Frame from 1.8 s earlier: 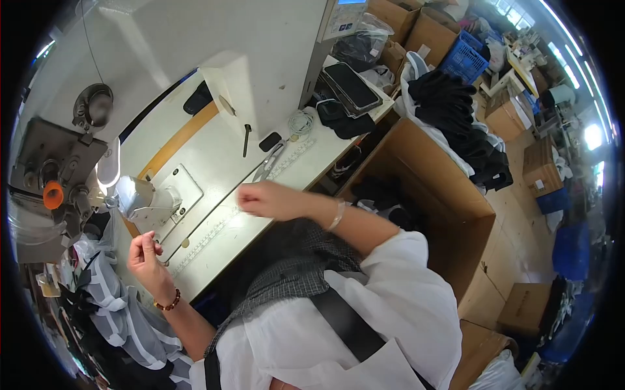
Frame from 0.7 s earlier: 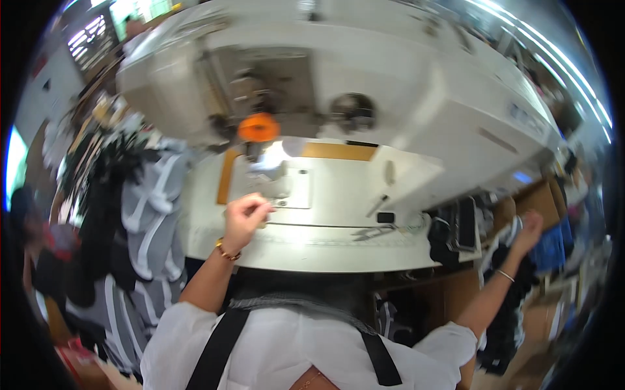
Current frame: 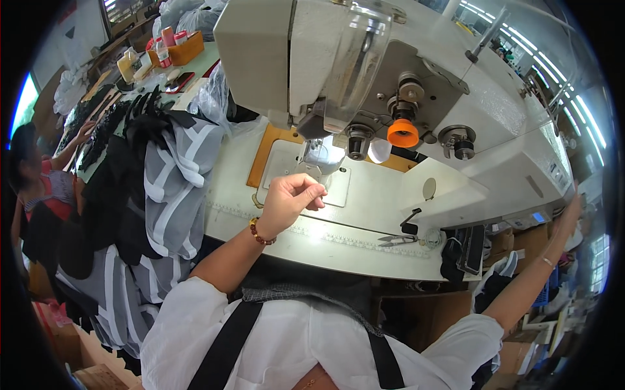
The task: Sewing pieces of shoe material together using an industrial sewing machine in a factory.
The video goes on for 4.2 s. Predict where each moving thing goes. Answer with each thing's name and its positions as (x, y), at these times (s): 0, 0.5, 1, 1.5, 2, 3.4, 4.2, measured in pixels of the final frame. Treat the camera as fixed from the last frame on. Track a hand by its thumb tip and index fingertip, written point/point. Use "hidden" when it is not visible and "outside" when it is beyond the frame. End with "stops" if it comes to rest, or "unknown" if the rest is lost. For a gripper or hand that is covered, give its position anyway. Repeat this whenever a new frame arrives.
left hand: (321, 188)/(323, 194) (329, 194)/(330, 199) (326, 196)/(327, 200) (318, 192)/(319, 199) (319, 192)/(319, 201) (326, 197)/(324, 205) (328, 203)/(325, 209)
right hand: (576, 183)/(566, 180) (577, 174)/(569, 175) (575, 206)/(570, 199) (558, 219)/(553, 208) (574, 191)/(564, 195) (577, 190)/(566, 185) (580, 190)/(568, 183)

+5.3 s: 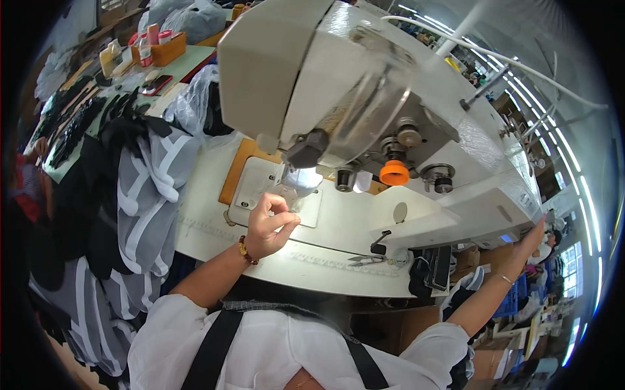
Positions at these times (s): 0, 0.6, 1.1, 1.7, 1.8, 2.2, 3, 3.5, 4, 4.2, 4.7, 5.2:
sewing machine handwheel: hidden (519, 209) (516, 206) (497, 189) (497, 190) (501, 188) (521, 210) (512, 204) (521, 209) (523, 204) (510, 204) (519, 216)
thin sewing thread: (297, 210) hidden hidden hidden hidden hidden hidden hidden hidden hidden (259, 188) (284, 205)
left hand: (297, 221)/(295, 220) (278, 214)/(276, 215) (272, 210)/(269, 216) (251, 192)/(250, 201) (251, 187)/(250, 196) (224, 163)/(227, 173) (218, 168)/(217, 177) (219, 168)/(217, 179) (221, 167)/(219, 179) (229, 175)/(225, 187) (259, 195)/(262, 205) (285, 216)/(283, 219)
right hand: (542, 215)/(533, 209) (534, 203)/(520, 205) (529, 209)/(514, 210) (519, 133)/(491, 126) (523, 141)/(495, 130) (515, 186)/(496, 173) (521, 215)/(511, 215) (532, 191)/(516, 194) (519, 215)/(510, 215) (512, 219)/(509, 218) (521, 204)/(516, 194) (523, 219)/(521, 207)

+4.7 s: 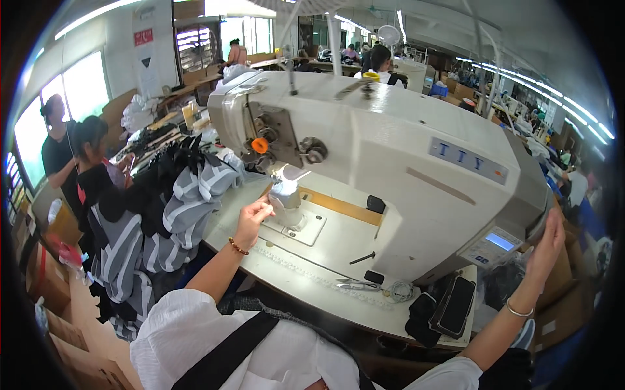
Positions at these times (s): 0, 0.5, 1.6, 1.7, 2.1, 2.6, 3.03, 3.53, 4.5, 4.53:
sewing machine handwheel: (542, 220) (557, 235) (534, 218) (534, 217) (545, 229) hidden hidden hidden hidden hidden
thin sewing thread: (271, 203) (287, 218) hidden hidden hidden (291, 220) (293, 223) (294, 224) stops
left hand: (271, 208)/(272, 216) (286, 227)/(285, 230) (278, 213)/(277, 222) (278, 213)/(277, 222) (280, 219)/(279, 224) (290, 226)/(287, 228) (292, 230)/(289, 232) stops
right hand: (554, 215)/(550, 206) (562, 235)/(560, 223) (531, 240)/(527, 236) (529, 241)/(522, 241) (552, 228)/(542, 231) (565, 247)/(559, 239) (581, 214)/(571, 217) (574, 213)/(571, 215) (580, 216)/(570, 218) (581, 218)/(571, 221)

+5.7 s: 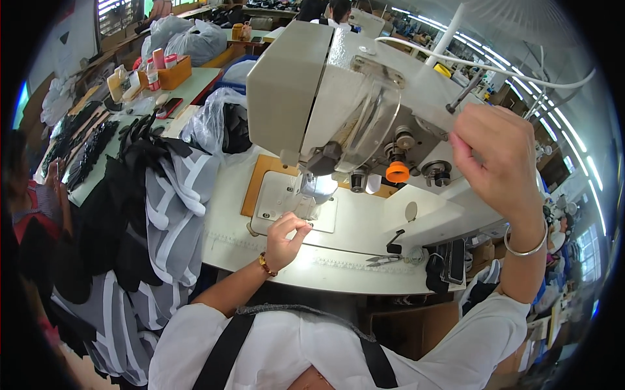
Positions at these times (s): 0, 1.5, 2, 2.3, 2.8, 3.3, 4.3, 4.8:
thin sewing thread: (311, 218) (318, 189) (320, 204) (325, 215) (324, 222) (315, 229) (303, 243) hidden
left hand: (310, 226)/(305, 228) (317, 187)/(322, 198) (315, 203)/(321, 213) (318, 214)/(322, 222) (320, 226)/(326, 233) (317, 238)/(321, 243) (305, 251)/(309, 255) (254, 238)/(255, 230)
right hand: (457, 138)/(463, 136) (493, 89)/(499, 98) (518, 138)/(500, 127) (498, 93)/(484, 64) (509, 77)/(510, 82) (476, 141)/(447, 107) (474, 120)/(477, 123) (471, 233)/(479, 211)

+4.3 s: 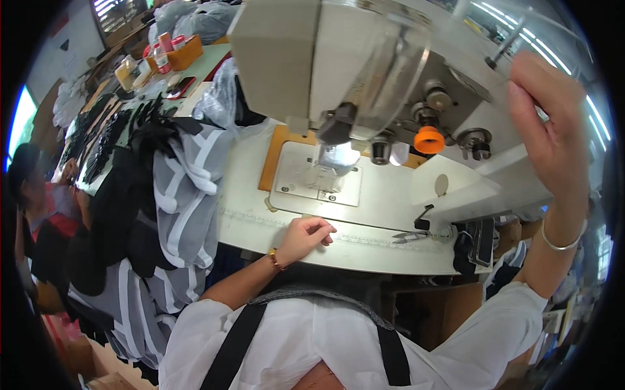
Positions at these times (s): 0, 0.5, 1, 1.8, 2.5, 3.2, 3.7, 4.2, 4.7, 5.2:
black and grey shoe upper: (187, 171) (187, 171) (182, 174) (210, 143) (264, 208) (334, 294) (347, 227) (343, 226) (346, 217) (345, 215)
metal scissors: (411, 236) (411, 236) (411, 236) (411, 236) (411, 236) (408, 235) (418, 237) (429, 238) stops
left hand: (330, 227)/(333, 231) (269, 216)/(270, 208) (201, 183)/(179, 161) (193, 155)/(184, 142) (259, 229)/(218, 192) (275, 240)/(280, 210) (330, 185)/(330, 176) (323, 173)/(328, 195) (331, 166)/(338, 182) (319, 169)/(320, 185)
right hand: (520, 85)/(524, 89) (515, 227)/(527, 202) (182, 141)/(202, 140) (224, 139)/(248, 150) (264, 288)/(270, 282) (410, 244)/(415, 233) (403, 253)/(402, 241) (363, 179)/(343, 167) (372, 165)/(353, 150) (494, 241)/(492, 231)

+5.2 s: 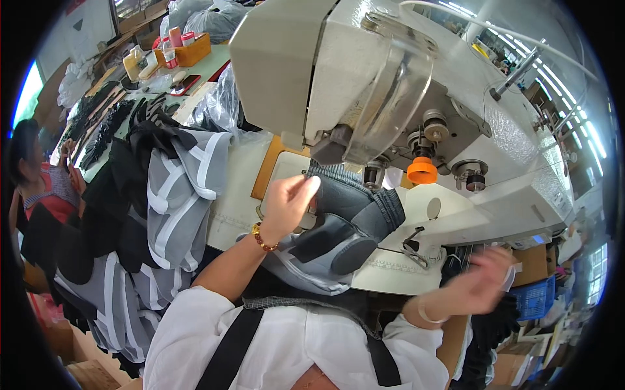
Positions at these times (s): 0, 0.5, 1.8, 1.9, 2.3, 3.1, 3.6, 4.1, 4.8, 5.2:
stack of black fabric pieces: hidden hidden hidden hidden (254, 122) (248, 177) (248, 176) (249, 174) (242, 181) (242, 181)
single black fabric piece: hidden hidden hidden hidden hidden hidden (266, 178) (252, 185) (302, 219) (302, 203)
left hand: (313, 181)/(312, 197) (281, 134)/(282, 137) (266, 73)/(262, 73) (263, 62)/(260, 61) (235, 128)/(240, 120) (264, 196)/(258, 170) (260, 204)/(254, 177) (260, 201)/(242, 169) (300, 221)/(309, 223) (295, 197)/(300, 201)
right hand: (480, 265)/(480, 255) (563, 235)/(561, 229) (318, 275)/(319, 265) (315, 275)/(317, 266) (301, 267)/(301, 258) (270, 272)/(266, 258) (277, 184)/(282, 177) (256, 198)/(258, 188) (320, 220)/(324, 194) (323, 248)/(330, 245)

